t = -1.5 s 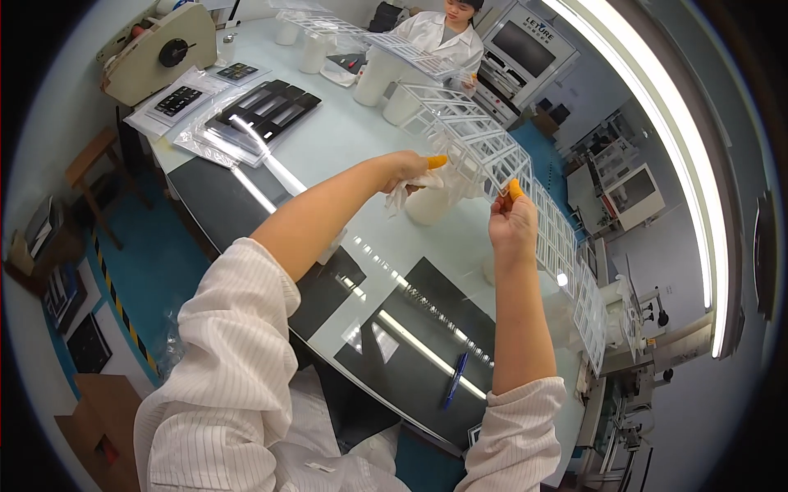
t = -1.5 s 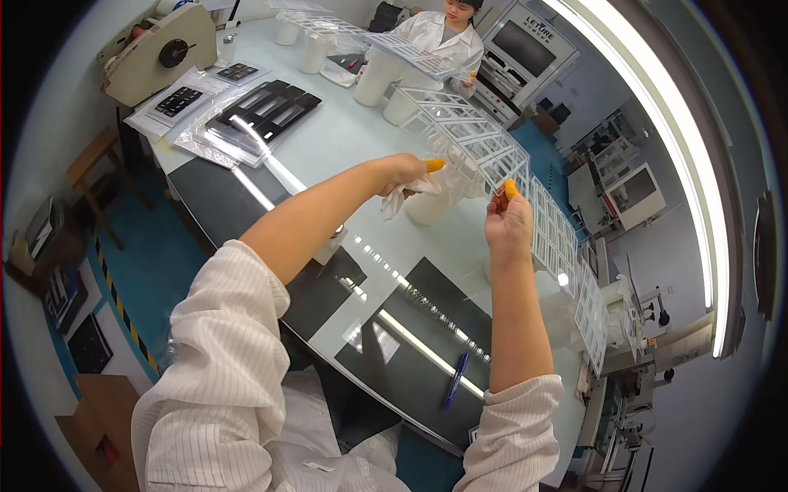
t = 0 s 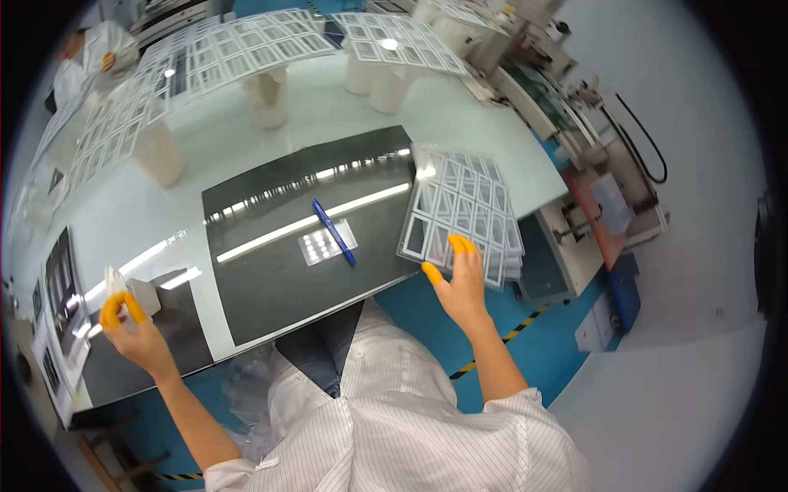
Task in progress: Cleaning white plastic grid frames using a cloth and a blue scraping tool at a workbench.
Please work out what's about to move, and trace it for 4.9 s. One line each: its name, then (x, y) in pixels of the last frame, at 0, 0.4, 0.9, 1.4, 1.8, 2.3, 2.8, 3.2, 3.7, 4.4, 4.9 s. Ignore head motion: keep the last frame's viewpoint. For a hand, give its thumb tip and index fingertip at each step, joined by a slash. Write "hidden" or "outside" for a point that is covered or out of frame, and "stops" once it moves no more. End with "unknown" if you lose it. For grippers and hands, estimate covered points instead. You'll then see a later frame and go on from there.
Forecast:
clear sheet with white grid frames: (456, 219) (466, 221) (389, 264) (322, 286) (297, 343) (296, 356) (292, 353) (296, 341) (283, 368) (268, 282) (324, 219)
clear protective film: hidden hidden hidden hidden hidden hidden hidden (311, 326) (308, 402) (252, 389) (239, 427)
left hand: (131, 301)/(122, 298) (285, 311)/(290, 299) (322, 308)/(329, 289) (225, 323)/(210, 297) (311, 251)/(294, 218) (306, 262)/(310, 243) (304, 264)/(298, 240) (311, 330)/(313, 317) (336, 433)/(306, 443) (281, 422)/(274, 432) (259, 426)/(253, 427)
right hand: (434, 264)/(452, 241) (426, 262)/(433, 249) (420, 301)/(444, 271) (401, 291)/(382, 278) (382, 344)/(363, 327) (379, 354)/(359, 339) (376, 350)/(354, 335) (373, 335)/(356, 326) (339, 338)/(334, 336) (387, 222)/(372, 209) (431, 178)/(417, 176)

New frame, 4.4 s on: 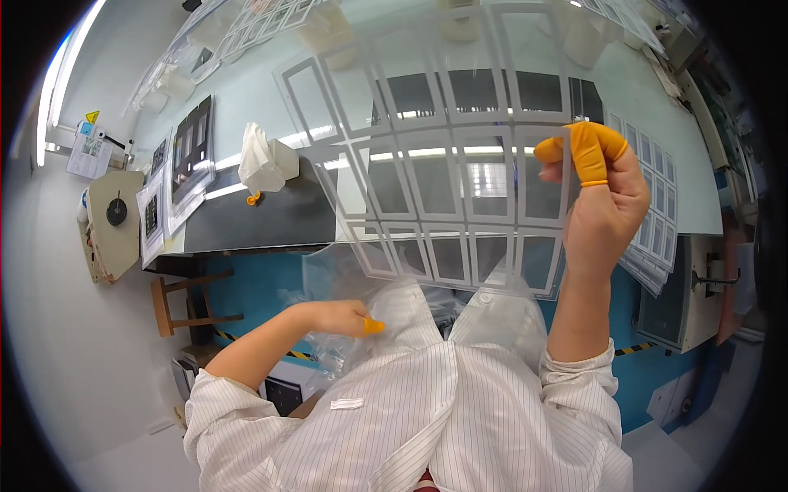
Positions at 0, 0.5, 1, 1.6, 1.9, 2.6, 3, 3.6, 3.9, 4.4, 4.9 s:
clear sheet with white grid frames: (431, 166) (497, 136) (522, 155) (519, 172) (486, 192) (477, 114) (404, 194) (367, 169) outside hidden hidden
clear protective film: (357, 283) (323, 318) hidden hidden hidden hidden hidden hidden hidden hidden hidden
clear protective film: hidden hidden hidden hidden hidden hidden hidden (362, 46) (458, 235) hidden hidden
left hand: (369, 326)/(357, 333) (342, 324)/(336, 323) (381, 365)/(379, 363) (386, 260)/(399, 249) (399, 266)/(402, 244) (471, 222)/(428, 174) (339, 25)/outside (406, 184)/(361, 163) (376, 279)/(360, 294) (319, 292)/(319, 306) (335, 296)/(331, 306)
right hand: (584, 144)/(572, 125) (623, 131)/(609, 123) (633, 142)/(618, 129) (648, 171)/(631, 164) (642, 139)/(643, 124) (603, 88)/(640, 111) (567, 192)/(597, 185) (584, 81)/(585, 72) unknown

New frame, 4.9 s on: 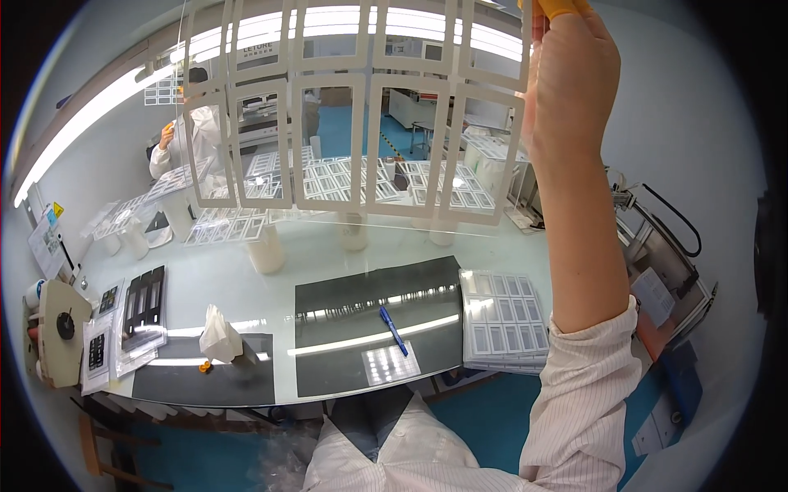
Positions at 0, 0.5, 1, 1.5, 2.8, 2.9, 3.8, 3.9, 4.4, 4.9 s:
clear sheet with white grid frames: (339, 68) (364, 64) (346, 97) (368, 102) (383, 236) (378, 242) (398, 238) (405, 237) (392, 250) (379, 251)
white cleaning cloth: (220, 336) (220, 336) (220, 336) (220, 336) (220, 336) (220, 336) (217, 320) (222, 322) (229, 344) (195, 350)
left hand: (276, 457)/(274, 466) (283, 472)/(275, 476) (299, 477)/(291, 477) (259, 344)/(263, 341) (295, 359)/(298, 356) (294, 358)/(298, 355) (220, 334)/(217, 334) (205, 332)/(202, 329) (210, 310)/(207, 312) (176, 310)/(186, 311)
right hand: outside outside (542, 1)/outside (543, 20)/(530, 24) (543, 226)/(536, 204) (540, 233)/(534, 208) (544, 221)/(544, 198) (541, 217)/(542, 193) (525, 227)/(518, 205) (508, 226)/(503, 203)

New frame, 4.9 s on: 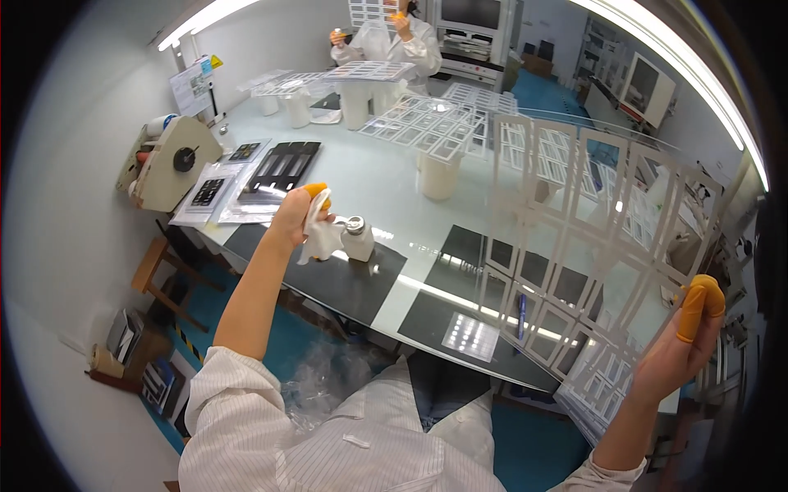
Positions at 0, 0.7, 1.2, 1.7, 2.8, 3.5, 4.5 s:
clear sheet with white grid frames: (585, 252) (638, 263) (631, 267) (629, 253) (651, 245) (627, 243) (626, 244)
white cleaning cloth: (319, 234) (322, 254) (353, 263) (345, 248) (354, 253) (331, 259) (362, 268)
left hand: (325, 189)/(335, 195) (343, 218)/(331, 223) (350, 224)/(352, 233) (340, 202)/(347, 210) (351, 227)/(341, 230) (350, 208)/(351, 216) (366, 229)/(362, 227)
right hand: (699, 311)/(706, 285) (725, 329)/(732, 311) (724, 331)/(730, 318) (735, 339)/(738, 316) unknown

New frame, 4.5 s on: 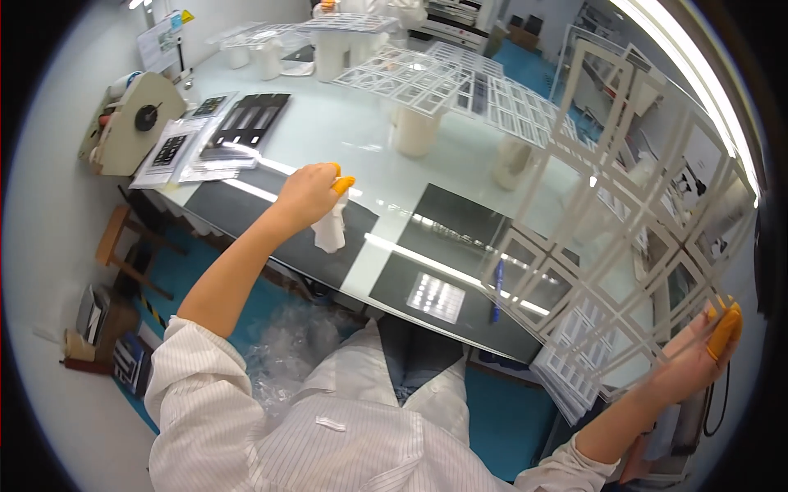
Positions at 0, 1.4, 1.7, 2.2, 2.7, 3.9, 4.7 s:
clear sheet with white grid frames: (622, 221) (600, 223) (600, 230) (629, 232) (671, 233) (640, 226) (624, 235)
white cleaning cloth: (330, 226) (318, 205) (287, 214) (319, 190) (347, 142) hidden (718, 323)
left hand: (336, 183)/(332, 182) (302, 163)/(309, 161) (307, 162)/(307, 166) (312, 193)/(322, 182) (328, 153)/(350, 128) unknown
right hand: (724, 330)/(735, 311) (711, 326)/(723, 301) (710, 322)/(720, 299) (714, 315)/(723, 302) (731, 336)/(739, 315) (718, 345)/(726, 333) (704, 337)/(723, 328)

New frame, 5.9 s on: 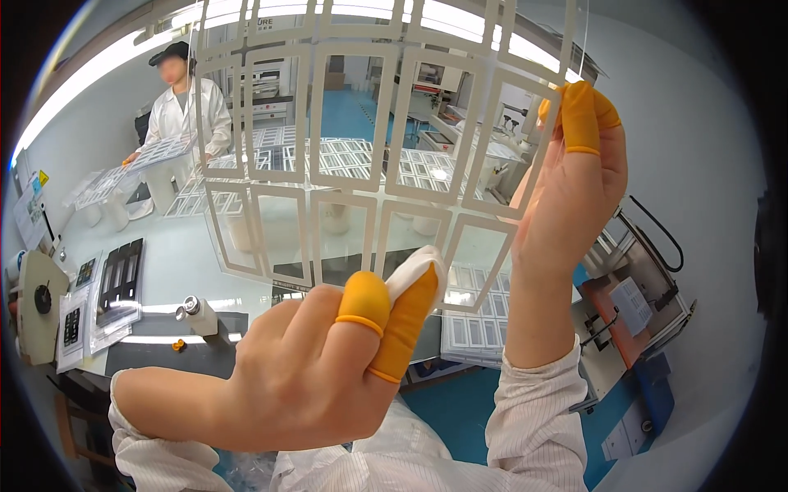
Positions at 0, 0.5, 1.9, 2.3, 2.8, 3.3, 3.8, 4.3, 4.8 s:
clear sheet with white grid frames: (363, 129) (342, 138) (345, 139) (313, 144) (301, 157) (349, 138) (344, 149) (351, 147) (342, 159)
white cleaning cloth: (416, 268) (479, 88) (355, 307) (368, 200) (380, 213) (366, 354) (372, 169) (364, 115) (388, 348)
left hand: (366, 328)/(388, 283) (403, 181)/(465, 114) (367, 306)/(379, 284) (346, 212)/(373, 175) (355, 235)/(384, 194) (395, 341)/(405, 330) (327, 265)/(343, 201) (310, 214)/(362, 135) (363, 388)/(371, 367)
right hand: (572, 107)/(572, 93) (553, 111)/(551, 93) (586, 110)/(569, 91) (558, 112)/(542, 87) (541, 122)/(525, 98) (565, 134)/(562, 106) (568, 138)/(579, 111) (578, 147)/(573, 122) (575, 141)/(578, 119)

